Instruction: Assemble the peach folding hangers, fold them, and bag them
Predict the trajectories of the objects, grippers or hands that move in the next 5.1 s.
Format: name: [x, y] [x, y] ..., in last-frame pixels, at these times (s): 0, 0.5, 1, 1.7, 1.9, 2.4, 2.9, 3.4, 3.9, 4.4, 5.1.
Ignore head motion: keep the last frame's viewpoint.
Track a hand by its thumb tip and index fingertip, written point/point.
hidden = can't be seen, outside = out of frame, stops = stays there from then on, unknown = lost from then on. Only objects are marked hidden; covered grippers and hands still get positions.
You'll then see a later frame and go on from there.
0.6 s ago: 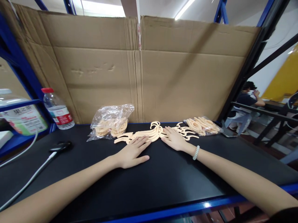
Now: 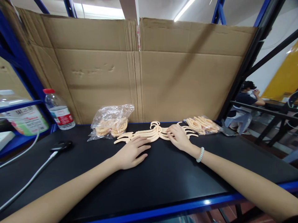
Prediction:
peach folding hanger: [159, 136] [159, 136] [159, 136] [155, 130] [155, 129] [155, 129] [156, 130] [157, 131] [159, 124] [163, 117] [154, 129]
left hand: [147, 154]/[152, 149] [152, 160]/[157, 160] [150, 159]/[157, 159] [148, 160]/[158, 158] [149, 160]/[158, 159] [148, 161]/[157, 158] [147, 162]/[157, 157] [147, 161]/[156, 155] [146, 154]/[151, 151] [141, 142]/[136, 132] [144, 145]/[146, 140]
right hand: [170, 132]/[167, 134] [174, 132]/[170, 134] [179, 135]/[176, 137] [176, 136]/[172, 136] [176, 136]/[172, 136] [175, 136]/[172, 136] [174, 137]/[171, 137] [172, 138]/[171, 140] [173, 135]/[174, 136] [177, 130]/[176, 128] [172, 139]/[168, 138]

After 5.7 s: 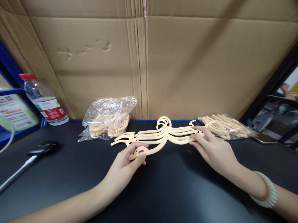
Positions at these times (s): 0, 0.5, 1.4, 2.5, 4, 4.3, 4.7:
peach folding hanger: [167, 137] [168, 141] [166, 146] [171, 163] [166, 166] [168, 169] [167, 170]
left hand: [148, 152]/[149, 148] [147, 150]/[148, 147] [145, 149]/[139, 140] [150, 156]/[142, 141] [156, 169]/[164, 162] [153, 180]/[168, 160] [150, 174]/[160, 162]
right hand: [194, 140]/[193, 139] [194, 141]/[189, 140] [193, 147]/[187, 138] [192, 150]/[187, 139] [189, 185]/[172, 163] [188, 185]/[172, 166] [185, 172]/[172, 158]

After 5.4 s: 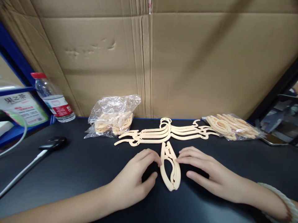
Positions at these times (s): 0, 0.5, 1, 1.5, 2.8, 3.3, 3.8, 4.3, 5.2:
peach folding hanger: [170, 135] [170, 135] [170, 135] [171, 135] [186, 114] [173, 129] [171, 131] [170, 129] [172, 155]
left hand: [153, 174]/[163, 170] [153, 174]/[163, 165] [151, 163]/[157, 154] [151, 161]/[155, 155] [148, 150]/[146, 140] [148, 146]/[145, 130] [149, 147]/[151, 145] [149, 145]/[151, 144] [148, 144]/[144, 137]
right hand: [188, 175]/[174, 164] [188, 176]/[174, 164] [198, 142]/[191, 138] [197, 143]/[191, 137] [204, 131]/[202, 129] [201, 139]/[197, 137] [200, 139]/[195, 136] [204, 136]/[202, 134] [200, 137]/[194, 134]

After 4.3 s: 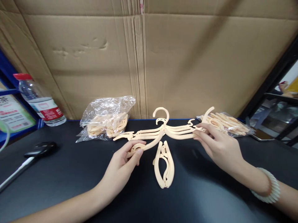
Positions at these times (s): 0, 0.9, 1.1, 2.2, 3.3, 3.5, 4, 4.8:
peach folding hanger: [164, 165] [164, 165] [164, 165] [164, 165] [164, 165] [164, 165] [162, 160] [159, 156]
peach folding hanger: [164, 130] [168, 155] [167, 173] [167, 162] [171, 173] [179, 158] [181, 152] [178, 154]
left hand: [144, 147]/[146, 145] [143, 146]/[139, 139] [146, 146]/[143, 146] [159, 163]/[159, 148] [161, 168]/[160, 161] [159, 172]/[164, 161] [159, 199]/[174, 188] [152, 182]/[166, 177]
right hand: [198, 135]/[197, 134] [195, 137]/[188, 134] [189, 142]/[191, 137] [188, 200]/[171, 158] [192, 191]/[170, 171] [192, 162]/[176, 150] [188, 170]/[176, 153] [193, 143]/[184, 136]

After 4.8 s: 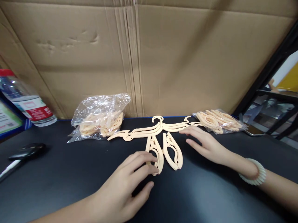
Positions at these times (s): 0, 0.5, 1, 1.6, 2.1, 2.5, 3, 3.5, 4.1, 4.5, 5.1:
peach folding hanger: [162, 128] [164, 128] [166, 124] [165, 126] [161, 125] [158, 124] [159, 124] [159, 124] [162, 135] [171, 164] [161, 173]
left hand: [147, 181]/[161, 175] [144, 166]/[154, 163] [143, 159]/[149, 156] [125, 135]/[129, 130] [140, 149]/[140, 129] [137, 142]/[138, 135] [137, 143]/[138, 136] [138, 143]/[138, 137] [138, 144]/[136, 139] [145, 153]/[139, 149] [150, 159]/[148, 152]
right hand: [188, 140]/[179, 133] [188, 134]/[183, 131] [189, 130]/[188, 131] [191, 133]/[190, 134] [190, 136]/[188, 136] [189, 136]/[185, 132] [195, 132]/[193, 130] [194, 133]/[190, 126] [196, 130]/[190, 126] [195, 133]/[199, 135] [187, 189]/[167, 170]

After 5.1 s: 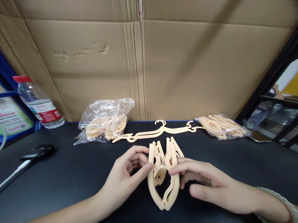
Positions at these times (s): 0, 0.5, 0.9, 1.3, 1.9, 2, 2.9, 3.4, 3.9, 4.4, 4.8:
peach folding hanger: [158, 161] [158, 161] [158, 161] [158, 161] [158, 161] [158, 162] [151, 155] [149, 156] stops
peach folding hanger: [177, 153] [177, 153] [177, 153] [177, 153] [177, 153] [177, 153] [168, 154] [165, 155] stops
peach folding hanger: [164, 177] [168, 178] [170, 184] [170, 189] [192, 153] [191, 153] [184, 153] stops
peach folding hanger: [163, 129] [163, 129] [163, 129] [163, 129] [163, 129] [163, 129] [163, 129] [163, 129] [164, 129] [165, 130] [168, 119]
left hand: [154, 163]/[151, 155] [157, 168]/[155, 159] [161, 175]/[159, 167] [162, 176]/[160, 167] [153, 170]/[157, 169] [151, 171]/[157, 170] [154, 191]/[163, 178] [147, 166]/[152, 163] [143, 161]/[149, 159] [143, 160]/[148, 158] [143, 156]/[146, 154]
right hand: [190, 193]/[171, 174] [191, 200]/[168, 168] [196, 220]/[173, 186] [197, 221]/[172, 191] [192, 143]/[186, 147] [190, 147]/[184, 149] [186, 174]/[172, 156] [191, 143]/[184, 137] [192, 137]/[187, 129] [191, 135]/[190, 138] [194, 131]/[193, 131]

